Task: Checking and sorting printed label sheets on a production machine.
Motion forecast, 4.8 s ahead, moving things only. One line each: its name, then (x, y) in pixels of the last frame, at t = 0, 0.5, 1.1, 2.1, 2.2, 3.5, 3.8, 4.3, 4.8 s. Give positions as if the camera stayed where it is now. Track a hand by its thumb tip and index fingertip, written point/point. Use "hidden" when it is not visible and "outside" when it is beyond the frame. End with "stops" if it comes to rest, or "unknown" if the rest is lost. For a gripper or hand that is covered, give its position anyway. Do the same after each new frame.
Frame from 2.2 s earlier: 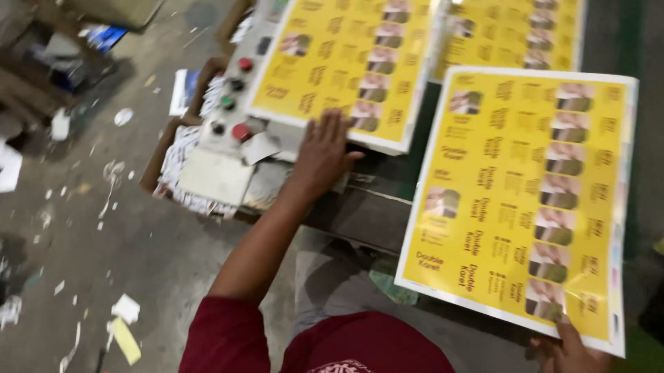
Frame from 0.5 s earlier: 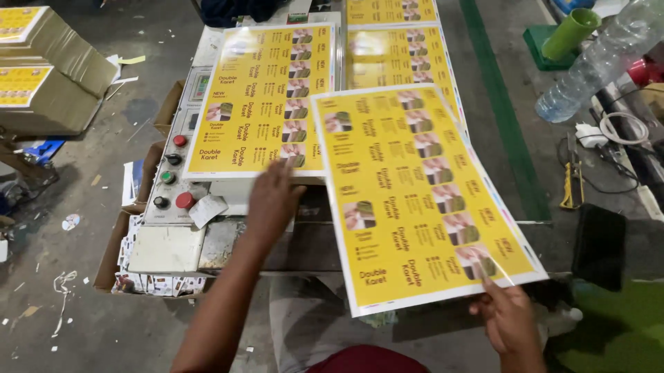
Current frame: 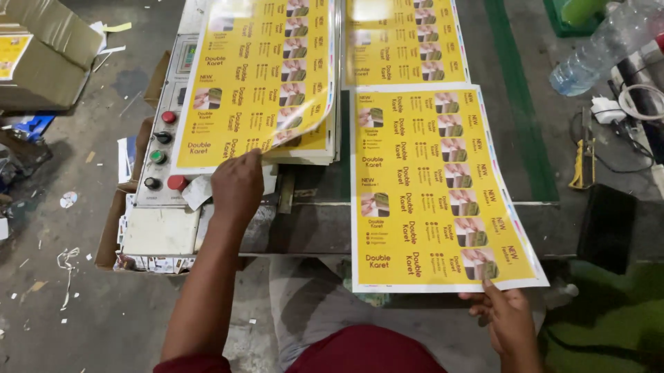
yellow label sheet: (433, 186) (420, 146) (415, 57) (415, 57) (415, 57) (415, 57) hidden hidden hidden
yellow label sheet: (265, 78) (266, 96) (365, 154) (438, 192) (437, 189) (483, 68) stops
yellow label sheet: hidden hidden (276, 57) (272, 90) (273, 94) (380, 182) (431, 206) (441, 194) (419, 144)
yellow label sheet: hidden hidden hidden hidden hidden (272, 70) (272, 70) (276, 93) (273, 108)
left hand: (255, 163)/(257, 155) (269, 178)/(269, 169) (397, 266)/(403, 243) (266, 162)/(267, 158) (269, 166)/(269, 167) (347, 222)/(344, 198) (297, 180)/(269, 148) (266, 177)/(265, 173) (279, 199)/(282, 191)
right hand: (489, 282)/(481, 279) (465, 227)/(463, 222) (428, 244)/(420, 235) (508, 295)/(504, 290) (502, 290)/(498, 285) (458, 269)/(451, 260) (502, 296)/(492, 289) (507, 294)/(499, 290) (474, 224)/(472, 216)

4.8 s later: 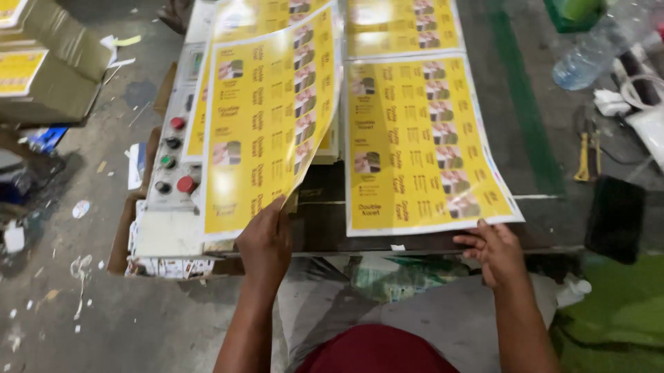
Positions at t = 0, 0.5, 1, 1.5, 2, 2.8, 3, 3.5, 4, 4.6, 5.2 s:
yellow label sheet: (423, 145) (410, 47) (410, 47) (410, 47) (410, 47) (410, 47) (410, 47) hidden hidden hidden hidden
yellow label sheet: (270, 124) (361, 173) (398, 195) (449, 200) (425, 160) (451, 107) stops
yellow label sheet: hidden (335, 75) (335, 75) (292, 100) (279, 108) (366, 203) (394, 220) (457, 215) (426, 171) (412, 22) (412, 22)
yellow label sheet: hidden hidden hidden hidden hidden (260, 84) (260, 84) (260, 101) (263, 122) (298, 208) (377, 203)
left hand: (282, 211)/(284, 202) (385, 279)/(388, 259) (273, 182)/(259, 163) (257, 185)/(259, 179) (277, 212)/(275, 202) (395, 289)/(388, 258) (311, 205)/(308, 194) (274, 190)/(271, 174) (276, 208)/(274, 201) (356, 287)/(356, 270) (344, 289)/(338, 270)
right hand: (482, 225)/(481, 216) (403, 272)/(395, 259) (476, 275)/(469, 268) (518, 300)/(511, 296) (491, 248)/(487, 240) (443, 278)/(434, 272) (488, 290)/(483, 279) (534, 315)/(531, 302) (488, 264)/(483, 259) (423, 291)/(417, 269) (470, 269)/(466, 260)

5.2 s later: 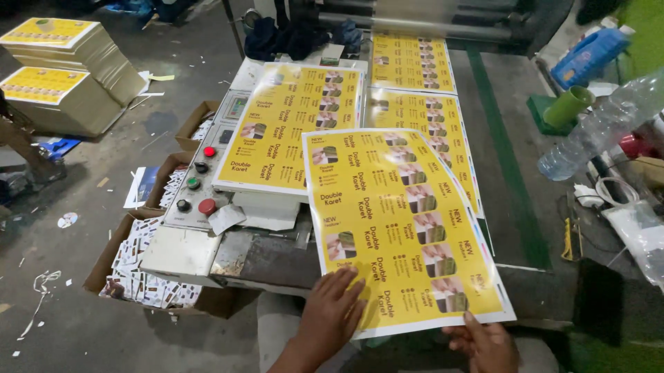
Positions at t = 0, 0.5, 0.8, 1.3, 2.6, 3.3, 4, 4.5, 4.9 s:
yellow label sheet: (403, 228) (441, 212) (454, 186) (419, 136) outside stops
yellow label sheet: (290, 122) (290, 122) (290, 122) (302, 91) (349, 95) (428, 131) (425, 92) outside outside
yellow label sheet: hidden hidden hidden hidden (274, 89) (274, 89) (308, 79) (325, 77) (351, 104)
left hand: (363, 303)/(361, 283) (320, 206)/(310, 180) (323, 195)/(312, 172) (310, 171)/(311, 169) (378, 199)/(378, 185) (324, 178)/(322, 160) (312, 126)/(309, 125) (356, 165)/(356, 164) (373, 180)/(372, 171)
right hand: (469, 318)/(465, 310) (534, 314)/(533, 304) (547, 288)/(547, 277) (487, 260)/(486, 256) (401, 217)/(398, 216) (485, 253)/(484, 250) (463, 214)/(462, 214) (405, 210)/(406, 202) (412, 219)/(408, 218)

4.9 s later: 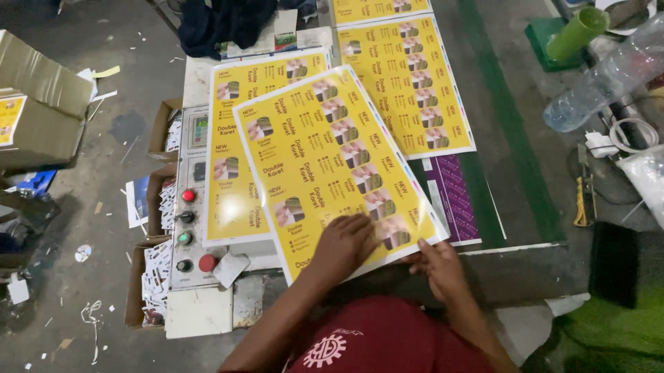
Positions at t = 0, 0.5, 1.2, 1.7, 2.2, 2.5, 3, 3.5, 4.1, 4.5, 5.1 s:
yellow label sheet: (334, 174) (432, 177) (426, 161) (366, 33) (366, 33) (366, 33) (366, 33) (366, 33) (366, 33) (366, 33) hidden
yellow label sheet: (239, 161) (239, 161) (292, 144) (304, 152) (318, 163) (325, 158) (415, 173) (412, 154) (374, 61) stops
yellow label sheet: hidden hidden (231, 170) (231, 170) (231, 170) (231, 170) (231, 170) (267, 140) (281, 154) (343, 163) (425, 186)
left hand: (378, 241)/(373, 228) (316, 238)/(310, 207) (294, 208)/(290, 208) (338, 225)/(338, 220) (377, 246)/(373, 229) (363, 243)/(361, 223) (325, 245)/(317, 212) (305, 222)/(305, 219) (355, 241)/(355, 238) (389, 251)/(385, 229) (311, 235)/(313, 218)
right hand: (423, 243)/(418, 239) (499, 264)/(497, 255) (486, 230)/(483, 228) (425, 246)/(423, 232) (422, 243)/(415, 227) (404, 229)/(399, 225) (481, 259)/(477, 253) (470, 228)/(468, 223) (405, 245)/(403, 228) (428, 242)/(426, 232) (495, 269)/(494, 258)

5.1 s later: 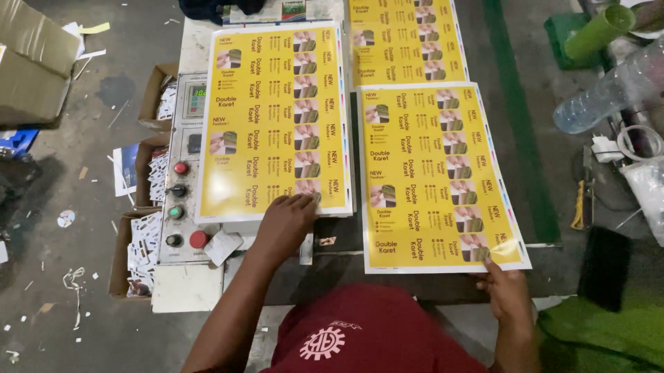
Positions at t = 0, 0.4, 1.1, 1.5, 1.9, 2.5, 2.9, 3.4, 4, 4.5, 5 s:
yellow label sheet: (436, 178) (424, 150) (403, 30) (403, 30) (403, 30) (403, 30) (403, 30) (403, 30) hidden hidden hidden
yellow label sheet: (275, 120) (273, 120) (328, 165) (375, 169) (435, 177) (427, 165) (405, 40) stops
yellow label sheet: hidden hidden (230, 134) (230, 134) (230, 134) (272, 123) (265, 122) (324, 170) (412, 172) (435, 175) (419, 127)
yellow label sheet: hidden hidden hidden hidden hidden (328, 199) (328, 199) (328, 199) (328, 199) (276, 122) (268, 123)
left hand: (309, 219)/(313, 202) (306, 200)/(305, 199) (401, 249)/(395, 240) (345, 214)/(343, 204) (316, 223)/(314, 196) (303, 198)/(302, 196) (303, 198)/(305, 194) (400, 249)/(396, 239) (323, 225)/(315, 194) (311, 201)/(304, 202) (302, 196)/(302, 195)
right hand: (489, 263)/(489, 253) (470, 219)/(471, 221) (409, 243)/(402, 234) (468, 240)/(464, 236) (508, 256)/(505, 249) (484, 236)/(484, 234) (479, 213)/(479, 207) (415, 241)/(410, 232) (499, 250)/(497, 241) (502, 260)/(500, 251) (480, 203)/(480, 198)

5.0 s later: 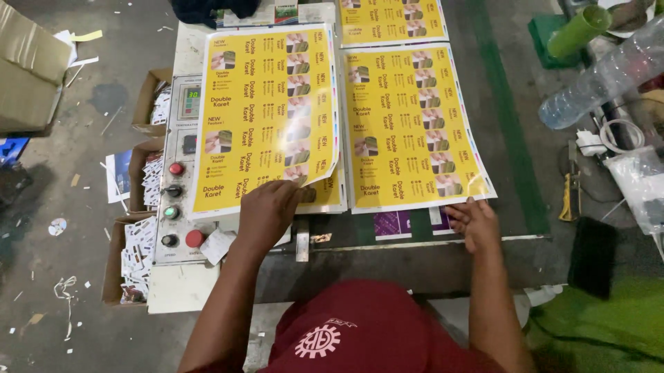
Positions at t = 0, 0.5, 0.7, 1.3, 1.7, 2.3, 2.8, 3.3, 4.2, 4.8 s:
yellow label sheet: (411, 124) (396, 34) (396, 34) (396, 34) (396, 34) (396, 34) (396, 34) hidden hidden hidden
yellow label sheet: (266, 119) (320, 152) (337, 158) (366, 158) (427, 166) (414, 120) (414, 55) stops
yellow label sheet: (324, 193) (324, 193) (324, 193) (324, 193) (324, 193) (271, 121) (305, 145) (376, 161) (418, 140) (411, 89)
yellow label sheet: hidden hidden hidden hidden hidden (239, 121) (239, 121) (239, 121) (280, 115) (282, 110)
left hand: (298, 193)/(298, 192) (389, 237)/(384, 231) (399, 249)/(394, 233) (328, 216)/(330, 198) (312, 217)/(310, 197) (301, 199)/(300, 199) (361, 226)/(356, 225) (355, 220)/(355, 210) (311, 198)/(306, 201) (327, 194)/(324, 189)
right hand: (472, 201)/(473, 196) (407, 241)/(399, 229) (424, 236)/(420, 222) (449, 231)/(447, 226) (496, 249)/(496, 243) (465, 190)/(465, 184) (402, 237)/(399, 219) (457, 237)/(453, 232) (468, 216)/(468, 210) (426, 220)/(425, 207)

